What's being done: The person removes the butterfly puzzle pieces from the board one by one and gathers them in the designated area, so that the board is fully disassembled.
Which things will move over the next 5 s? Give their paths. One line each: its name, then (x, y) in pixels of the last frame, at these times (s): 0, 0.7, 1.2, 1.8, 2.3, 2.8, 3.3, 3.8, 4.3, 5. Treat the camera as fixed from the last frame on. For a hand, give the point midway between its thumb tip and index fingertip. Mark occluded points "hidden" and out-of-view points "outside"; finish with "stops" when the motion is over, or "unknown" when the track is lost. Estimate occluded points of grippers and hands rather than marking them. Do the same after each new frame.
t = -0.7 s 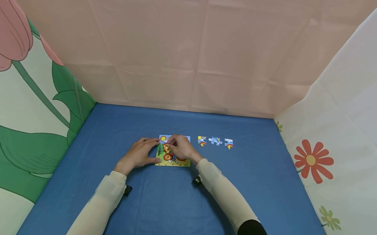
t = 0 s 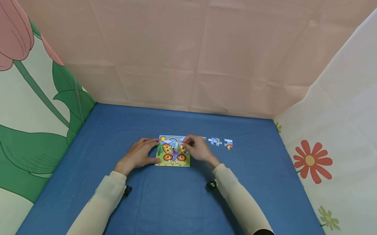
green and yellow wing puzzle piece: (180, 148) (200, 152) (201, 153) stops
right hand: (180, 145) (200, 150) (202, 151) (202, 150) (198, 149) (184, 148) (174, 148) (171, 149) stops

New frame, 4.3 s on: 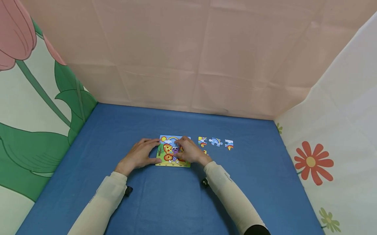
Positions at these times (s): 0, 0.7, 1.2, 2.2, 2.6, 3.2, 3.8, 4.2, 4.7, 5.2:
purple butterfly face puzzle piece: (176, 150) (175, 150) (175, 149) (174, 150) (175, 150) (177, 149) (186, 148) (192, 149) (205, 151) (216, 155)
right hand: (171, 149) (171, 148) (171, 148) (173, 145) (173, 144) (175, 144) (184, 143) (191, 144) (204, 145) (216, 150)

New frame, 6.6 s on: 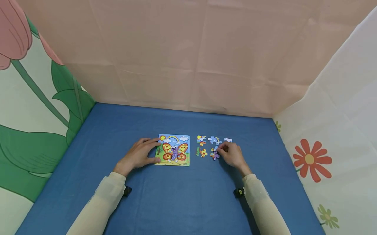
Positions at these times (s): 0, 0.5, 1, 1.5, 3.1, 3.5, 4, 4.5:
right hand: (215, 149) (216, 150) (204, 152) (189, 152) (182, 151) (183, 151) (183, 149) (185, 149)

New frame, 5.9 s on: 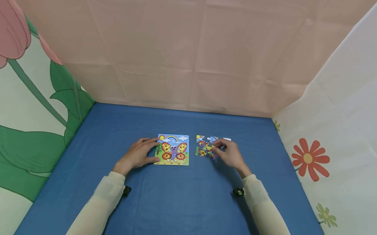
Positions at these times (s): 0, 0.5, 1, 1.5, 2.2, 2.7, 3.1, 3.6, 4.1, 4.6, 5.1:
yellow wing puzzle piece with purple tab: (208, 148) (221, 152) (227, 154) stops
right hand: (209, 147) (222, 150) (229, 153) (230, 153) (229, 153) (229, 151) (221, 149) (205, 150) (186, 152) (171, 154) (164, 154)

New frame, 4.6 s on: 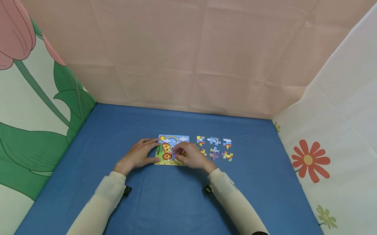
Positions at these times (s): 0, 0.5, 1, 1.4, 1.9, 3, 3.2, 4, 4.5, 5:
green corner puzzle piece: (161, 158) (161, 158) (161, 158) (161, 158) (162, 158) (161, 157) (161, 157) (162, 157) (163, 156) (172, 157)
right hand: (172, 154) (164, 155) (162, 155) (160, 154) (159, 155) (160, 155) (160, 154) (160, 151) (161, 150) (170, 152)

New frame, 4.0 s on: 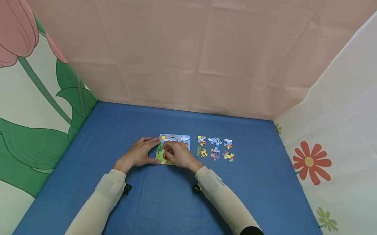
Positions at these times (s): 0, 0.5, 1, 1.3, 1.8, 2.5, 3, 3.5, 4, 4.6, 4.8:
green corner puzzle piece: (163, 157) (164, 155) (173, 157) (181, 158) (193, 163) (201, 168) stops
right hand: (161, 151) (162, 149) (171, 151) (179, 152) (193, 157) (200, 163) (200, 163) (200, 162) (195, 158) (182, 155) (178, 156)

